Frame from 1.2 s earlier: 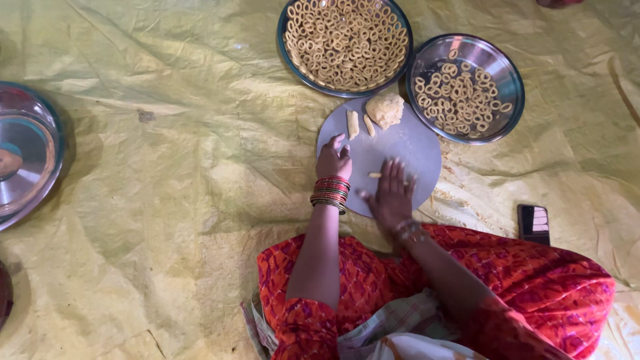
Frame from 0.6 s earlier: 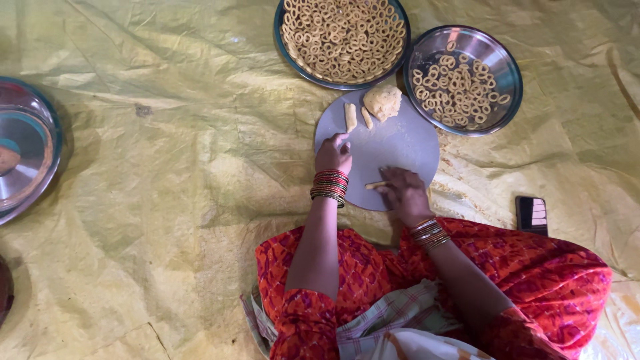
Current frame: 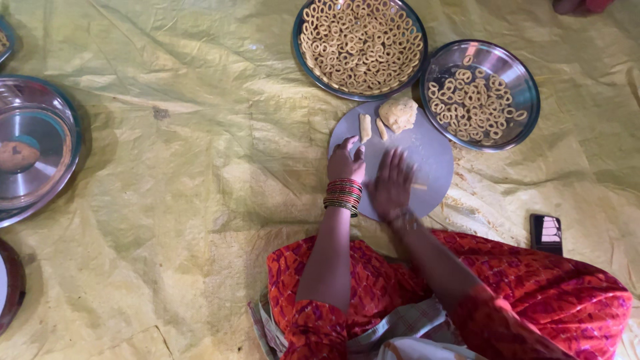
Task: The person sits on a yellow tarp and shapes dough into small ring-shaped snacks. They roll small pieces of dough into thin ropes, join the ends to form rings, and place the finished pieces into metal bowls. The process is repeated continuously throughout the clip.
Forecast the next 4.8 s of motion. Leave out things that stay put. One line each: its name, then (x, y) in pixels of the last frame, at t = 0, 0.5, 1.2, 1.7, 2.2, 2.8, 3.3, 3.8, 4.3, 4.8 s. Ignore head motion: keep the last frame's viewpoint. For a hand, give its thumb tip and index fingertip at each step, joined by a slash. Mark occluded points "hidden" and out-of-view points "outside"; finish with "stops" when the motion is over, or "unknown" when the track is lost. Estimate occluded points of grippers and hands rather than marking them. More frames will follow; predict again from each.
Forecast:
thin dough rope: (403, 184) (405, 175) (398, 186) (408, 176) (399, 187) (390, 205) (390, 199) (394, 193) (395, 185) (396, 181)
right hand: (366, 181)/(391, 151) (369, 158)/(398, 136) (367, 179)/(392, 149) (380, 156)/(411, 136) (370, 189)/(395, 158) (354, 223)/(369, 191) (351, 215)/(362, 188) (358, 194)/(362, 172) (353, 178)/(372, 149) (362, 169)/(386, 140)

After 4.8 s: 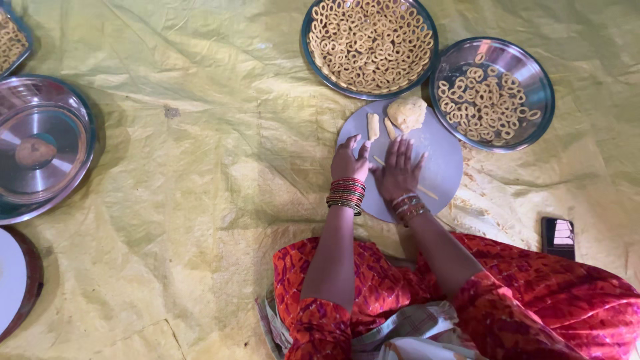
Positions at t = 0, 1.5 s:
left hand: (367, 142)/(357, 134) (366, 164)/(377, 159)
right hand: (372, 167)/(396, 138) (440, 183)/(437, 179)

